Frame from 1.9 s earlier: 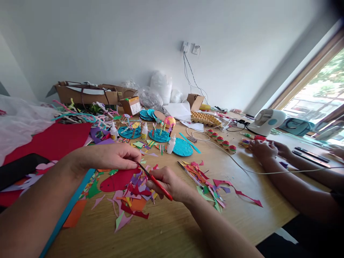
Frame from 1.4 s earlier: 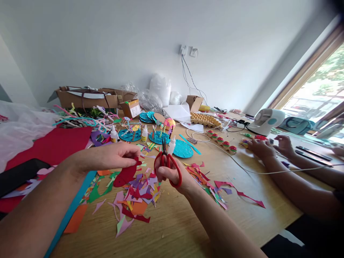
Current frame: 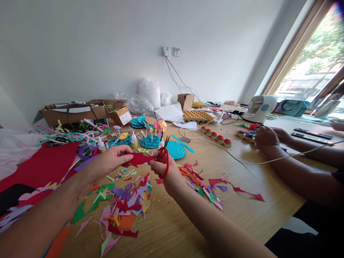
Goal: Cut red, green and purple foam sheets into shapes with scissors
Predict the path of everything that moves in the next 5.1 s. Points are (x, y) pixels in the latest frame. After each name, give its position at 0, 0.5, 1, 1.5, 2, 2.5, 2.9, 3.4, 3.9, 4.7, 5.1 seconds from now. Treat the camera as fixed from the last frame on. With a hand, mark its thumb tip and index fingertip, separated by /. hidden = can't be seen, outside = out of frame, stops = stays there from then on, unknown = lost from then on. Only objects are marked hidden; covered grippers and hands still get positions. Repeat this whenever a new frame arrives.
red-handled scissors: (164, 158) (154, 167) (146, 177) (145, 177) (152, 183) (167, 214) (164, 222) (169, 210) (175, 203) (176, 196) (176, 190)
red foam piece: (138, 159) (125, 162) (45, 185) (28, 204) (36, 200) stops
left hand: (138, 156)/(133, 159) (125, 154)/(120, 159) (55, 178)/(58, 178) (36, 194)/(46, 192) (112, 191)/(114, 197) (125, 206)/(128, 216) (127, 208)/(124, 219) (123, 182)/(126, 182) (122, 183)/(124, 182) (120, 181)/(130, 173) (124, 193)/(134, 175)
right hand: (149, 162)/(154, 157) (142, 175)/(146, 169) (136, 184)/(141, 180) (136, 183)/(142, 180) (150, 186)/(153, 187) (167, 211)/(167, 213) (166, 222)/(170, 223) (170, 208)/(174, 212) (179, 202)/(180, 200) (133, 177)/(130, 185) (132, 177)/(128, 182)

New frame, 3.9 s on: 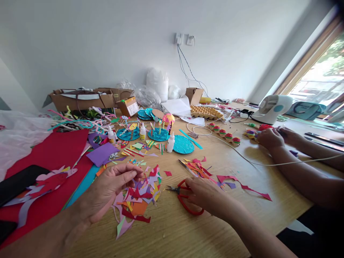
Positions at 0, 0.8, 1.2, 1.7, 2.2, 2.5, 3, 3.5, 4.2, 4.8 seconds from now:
red-handled scissors: (185, 196) (191, 189) (195, 184) (195, 184) (195, 184) (195, 184) (195, 184) (195, 184) (184, 196) (191, 194)
pile of multicoloured foam scraps: (139, 195) (139, 195) (139, 195) (139, 195) (139, 195) (139, 195) (139, 195) (139, 195) (139, 195) (147, 197)
left hand: (139, 173)/(141, 172) (138, 171)/(146, 164) (141, 183)/(151, 166) (143, 183)/(151, 168) (141, 182)/(149, 166) (140, 183)/(149, 167) (139, 180)/(148, 166) (132, 165)/(138, 159) (121, 176)/(126, 174) (141, 210)/(148, 189)
right hand: (189, 195)/(189, 193) (150, 168)/(147, 176) (150, 168)/(144, 172) (155, 170)/(159, 182) (153, 169)/(151, 178) (149, 169)/(150, 177) (150, 168)/(150, 177) (160, 165)/(157, 172) (193, 200)/(186, 198) (194, 195)/(193, 201)

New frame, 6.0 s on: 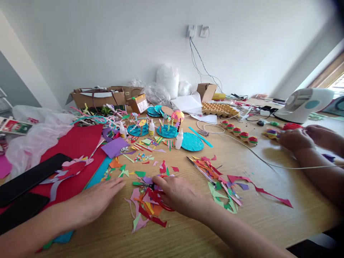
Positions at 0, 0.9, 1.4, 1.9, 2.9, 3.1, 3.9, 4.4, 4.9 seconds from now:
red-handled scissors: (159, 193) (186, 192) (186, 194) (168, 221) (163, 223) (171, 214) (196, 147) (193, 152) (187, 155)
pile of multicoloured foam scraps: (149, 199) (160, 194) (170, 197) (175, 191) (181, 185) (179, 186) (185, 192) stops
green foam piece: (140, 174) (148, 175) (161, 175) stops
left hand: (111, 194)/(126, 185) (132, 216)/(147, 194) (148, 201)/(160, 192) unknown
right hand: (161, 191)/(156, 186) (184, 187)/(178, 178) (182, 189)/(176, 180) (168, 220)/(161, 219) (162, 221)/(159, 221) (171, 212)/(166, 210) (189, 143)/(191, 138) (186, 150)/(188, 144) (180, 154)/(182, 147)

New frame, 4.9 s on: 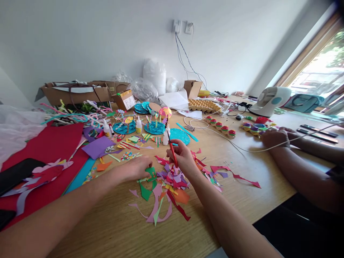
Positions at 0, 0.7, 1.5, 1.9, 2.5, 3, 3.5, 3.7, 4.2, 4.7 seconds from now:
red-handled scissors: (173, 150) (171, 153) (170, 154) (167, 157) (160, 164) (161, 160) (158, 164) (160, 164) (161, 171) (172, 162)
green foam piece: (150, 172) (151, 170) (157, 158) (157, 159) (151, 163) (147, 166) (146, 168) (148, 165) (135, 155) (132, 163)
jagged green foam offcut: (145, 191) (148, 191) (153, 189) (152, 189) (150, 188) (151, 189) (151, 190) (151, 190) (152, 189) (158, 176)
left hand: (148, 174)/(149, 170) (150, 169)/(152, 168) (153, 154)/(154, 168) (156, 162)/(155, 163) (150, 163)/(150, 163) (146, 167)/(146, 169) (145, 170)/(144, 172) (148, 165)/(148, 165) (141, 161)/(140, 164) (140, 169)/(139, 166)
right hand: (166, 150)/(169, 143) (164, 154)/(166, 146) (162, 157)/(165, 147) (159, 160)/(162, 148) (152, 171)/(153, 156) (151, 167)/(155, 152) (150, 171)/(150, 157) (150, 166)/(153, 153) (156, 173)/(155, 164) (164, 165)/(166, 155)

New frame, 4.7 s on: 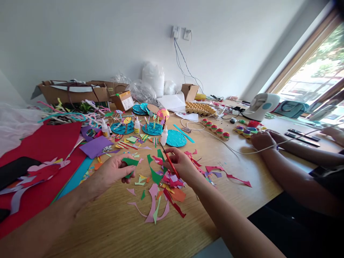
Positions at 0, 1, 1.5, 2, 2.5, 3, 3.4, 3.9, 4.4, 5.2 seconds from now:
red-handled scissors: (170, 161) (153, 186) (149, 187) (146, 188) (144, 188) (142, 188) (140, 189) (135, 192) (131, 192) (130, 187)
green foam piece: (131, 162) (121, 171) (121, 175) (119, 177) (117, 178) (114, 180) (114, 183) (108, 189) (107, 191) (99, 189)
left hand: (139, 167)/(137, 165) (128, 170)/(126, 173) (127, 174)/(128, 177) (126, 175)/(126, 178) (125, 177)/(127, 179) (120, 176)/(118, 186) (120, 180)/(120, 187) (116, 183)/(115, 192) (115, 185)/(115, 193) (109, 183)/(103, 191)
right hand: (162, 164)/(164, 155) (143, 188)/(156, 186) (138, 187)/(149, 186) (136, 188)/(148, 186) (136, 189)/(147, 188) (137, 188)/(148, 189) (131, 191)/(143, 189) (127, 193)/(137, 194) (123, 193)/(135, 193) (116, 194)/(131, 195)

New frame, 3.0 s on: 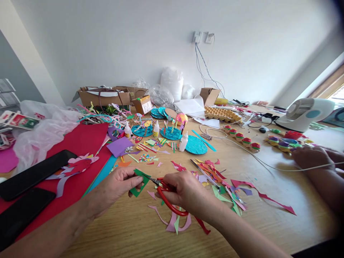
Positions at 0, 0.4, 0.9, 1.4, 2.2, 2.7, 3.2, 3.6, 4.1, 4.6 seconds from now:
red-handled scissors: (166, 193) (164, 195) (159, 197) (154, 195) (153, 191) (147, 174) (147, 175) (158, 190) (155, 189) (154, 190)
green foam piece: (140, 181) (140, 184) (135, 190) (133, 191) (126, 188) (129, 184) (130, 180) (128, 171) (131, 173) (131, 175)
left hand: (146, 179)/(143, 188) (146, 182)/(145, 189) (143, 185)/(141, 193) (141, 186)/(140, 194) (135, 183)/(129, 191) (136, 185)/(134, 189) (137, 182)/(136, 187) (134, 174)/(132, 179) (137, 174)/(139, 177) (138, 177)/(141, 179)
right hand: (160, 193)/(171, 195) (155, 195)/(166, 195) (151, 196)/(160, 198) (147, 196)/(157, 197) (140, 196)/(153, 198) (132, 190)/(141, 179) (138, 182)/(145, 176) (150, 192)/(161, 192) (146, 191)/(156, 190) (145, 190)/(156, 190)

